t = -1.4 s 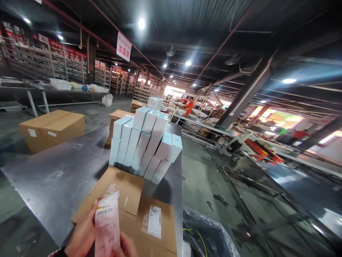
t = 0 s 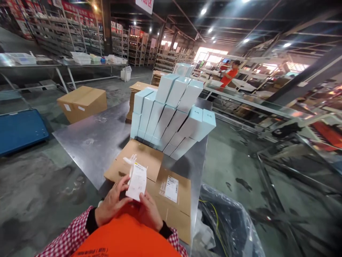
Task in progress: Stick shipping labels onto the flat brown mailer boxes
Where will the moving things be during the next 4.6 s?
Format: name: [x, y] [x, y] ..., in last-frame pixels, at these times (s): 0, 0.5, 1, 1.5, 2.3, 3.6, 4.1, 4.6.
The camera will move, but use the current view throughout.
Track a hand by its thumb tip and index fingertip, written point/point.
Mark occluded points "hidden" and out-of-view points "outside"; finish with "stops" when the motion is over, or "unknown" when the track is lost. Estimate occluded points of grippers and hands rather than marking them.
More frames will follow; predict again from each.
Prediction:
folded strip of white shipping labels: [137, 181] [124, 198] [110, 195] [104, 177] [105, 158] [103, 154] stops
white printed paper slip: hidden hidden [137, 201] [124, 182] hidden hidden [202, 220] [205, 209]
left hand: [131, 198]/[130, 177] [129, 197]/[134, 191] [126, 180]/[127, 184] [118, 162]/[122, 162] [116, 143]/[115, 144] [144, 165]/[140, 171] [176, 190]/[173, 187] [164, 201]/[161, 201]
right hand: [141, 193]/[136, 188] [145, 186]/[140, 173] [135, 186]/[141, 194] [127, 168]/[130, 179] unknown

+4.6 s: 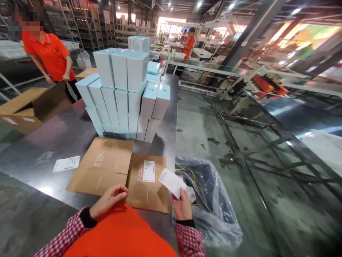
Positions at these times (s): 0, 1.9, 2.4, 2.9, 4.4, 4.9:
folded strip of white shipping labels: [67, 164] [67, 164] [67, 164] [67, 164] [72, 163] [78, 167]
white printed paper slip: [172, 183] [113, 197] [137, 174] [163, 161] [162, 152] [162, 152]
right hand: [173, 185]/[171, 185] [130, 190]/[129, 192] [140, 181]/[142, 182] [164, 163]/[162, 164] unknown

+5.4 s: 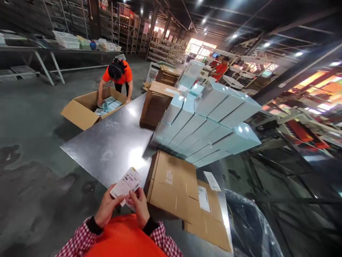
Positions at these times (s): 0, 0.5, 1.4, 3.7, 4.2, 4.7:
folded strip of white shipping labels: [126, 185] [127, 206] [124, 250] [162, 238] [158, 225] [156, 216]
white shipping label: hidden hidden hidden [201, 237] [194, 217] [182, 175]
left hand: [124, 194]/[122, 184] [115, 215]/[127, 211] [119, 245]/[119, 252] unknown

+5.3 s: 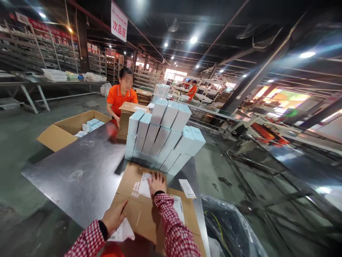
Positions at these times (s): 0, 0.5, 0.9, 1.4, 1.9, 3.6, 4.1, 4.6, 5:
folded strip of white shipping labels: [121, 231] [123, 236] [127, 232] [122, 224] [124, 242] [130, 233] [114, 234] [91, 239] [60, 227]
flat brown mailer box: [140, 202] [148, 206] [161, 215] [182, 228] [182, 228] hidden hidden hidden hidden
flat brown mailer box: hidden hidden [139, 198] [139, 198] [139, 198] hidden hidden [162, 228] [162, 228]
white shipping label: [146, 185] [161, 193] [168, 199] [177, 207] [177, 207] hidden hidden hidden hidden
white shipping label: hidden hidden hidden hidden [133, 217] hidden hidden [174, 214] [174, 214]
left hand: [125, 214]/[128, 199] [131, 213]/[129, 206] [129, 211]/[130, 206] [126, 218]/[123, 203] [121, 215]/[118, 230] [129, 226]/[128, 230] [110, 221]/[114, 229] [85, 221]/[94, 219] [41, 209]/[55, 207]
right hand: [151, 180]/[154, 174] [183, 219]/[179, 217] unknown

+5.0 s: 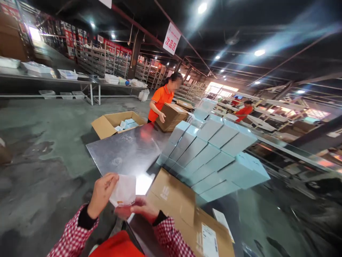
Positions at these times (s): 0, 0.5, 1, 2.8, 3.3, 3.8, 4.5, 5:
folded strip of white shipping labels: [124, 194] [139, 203] [151, 216] [155, 229] [149, 213] [139, 201] [152, 211] [155, 224]
flat brown mailer box: [171, 201] [171, 201] [171, 201] hidden outside stops
white shipping label: hidden hidden [148, 210] hidden [212, 246] stops
white shipping label: hidden hidden hidden hidden hidden hidden [162, 211] [169, 212]
left hand: [118, 175]/[121, 178] [138, 211]/[140, 194] [154, 207]/[151, 197] [159, 212]/[161, 216] [152, 189]/[153, 189] [145, 200]/[145, 198] [157, 210]/[158, 201] [154, 215]/[151, 222]
right hand: [134, 210]/[126, 204] [143, 207]/[137, 203] [156, 212]/[153, 214] unknown

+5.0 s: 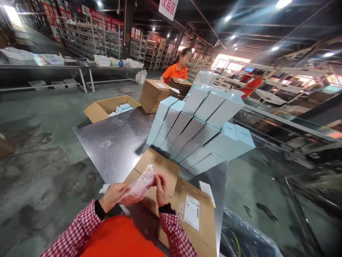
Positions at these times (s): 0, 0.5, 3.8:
folded strip of white shipping labels: [131, 194] [128, 205] [128, 198]
white shipping label: [142, 183] [155, 170] [193, 200]
right hand: [157, 176]/[154, 177] [158, 169]/[163, 161] [160, 171]/[168, 161]

